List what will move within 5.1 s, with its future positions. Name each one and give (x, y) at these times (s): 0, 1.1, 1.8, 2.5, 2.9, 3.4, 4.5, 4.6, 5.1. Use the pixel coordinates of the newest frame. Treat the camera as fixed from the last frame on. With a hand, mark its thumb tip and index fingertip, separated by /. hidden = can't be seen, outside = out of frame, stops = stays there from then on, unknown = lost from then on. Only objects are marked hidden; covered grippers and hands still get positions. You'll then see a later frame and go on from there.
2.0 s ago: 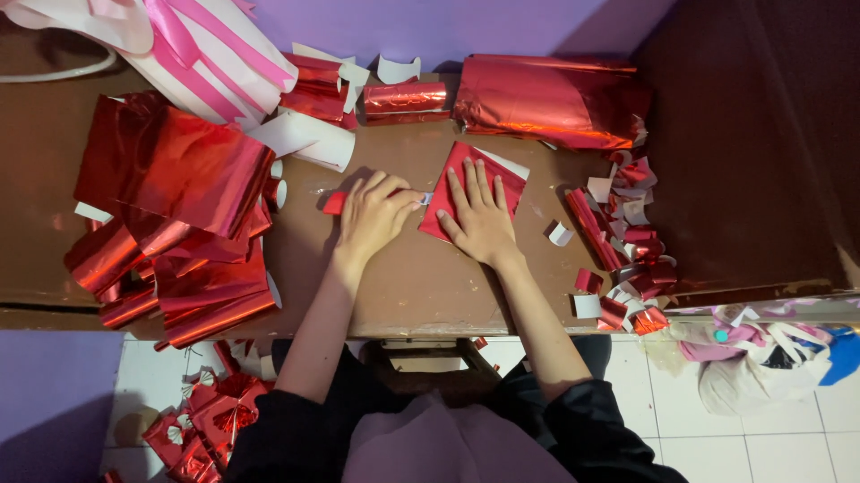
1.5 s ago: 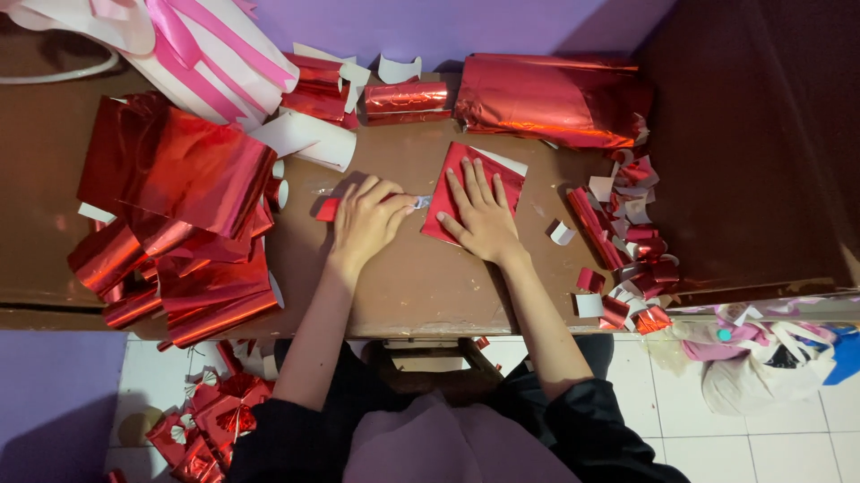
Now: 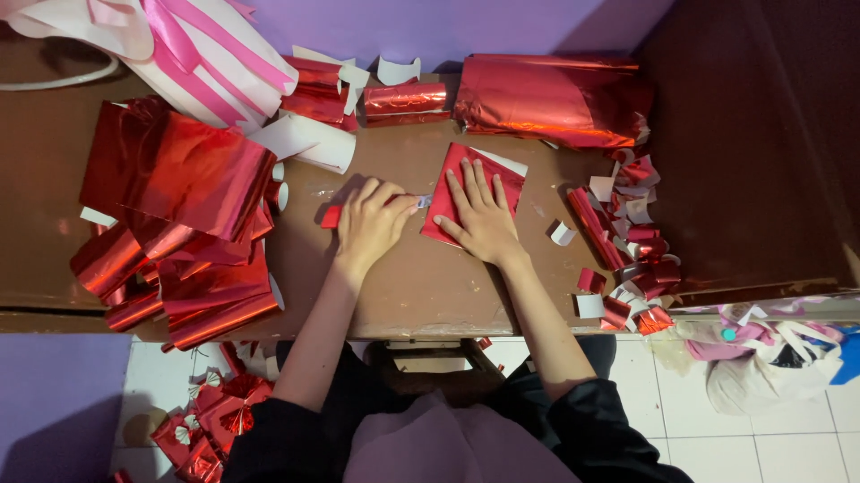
red utility knife: (374, 209) (375, 206) (379, 200) (380, 198) (378, 198) (376, 187) stops
left hand: (415, 209)/(411, 206) (413, 204)/(412, 200) (419, 199)/(416, 194) (420, 196)/(418, 193) (417, 197)/(414, 193) (415, 195)/(413, 190) (417, 190)/(420, 189) stops

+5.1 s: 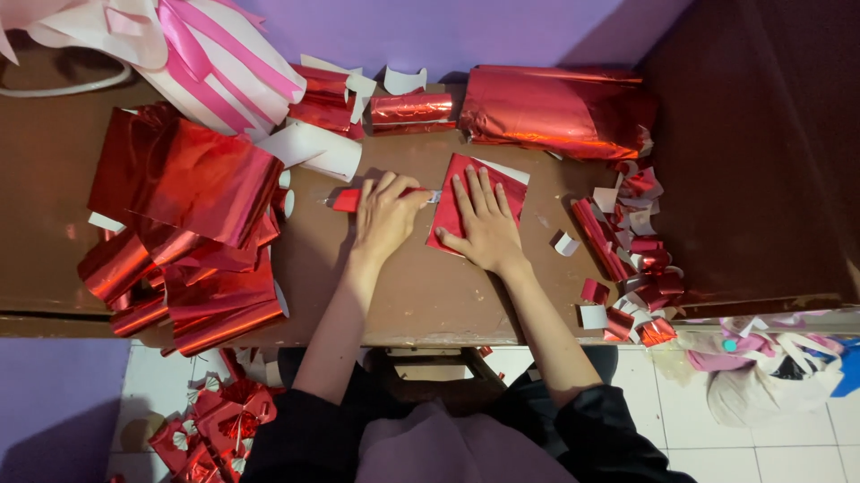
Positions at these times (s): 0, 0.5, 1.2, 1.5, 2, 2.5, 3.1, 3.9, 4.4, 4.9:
left hand: (424, 202)/(425, 202) (425, 197)/(427, 196) (427, 196)/(428, 195) (427, 200)/(429, 198) (429, 197)/(432, 196) (423, 194)/(426, 191) (423, 198)/(426, 195) (427, 190)/(429, 187) (423, 195)/(426, 191) (425, 189)/(428, 184)

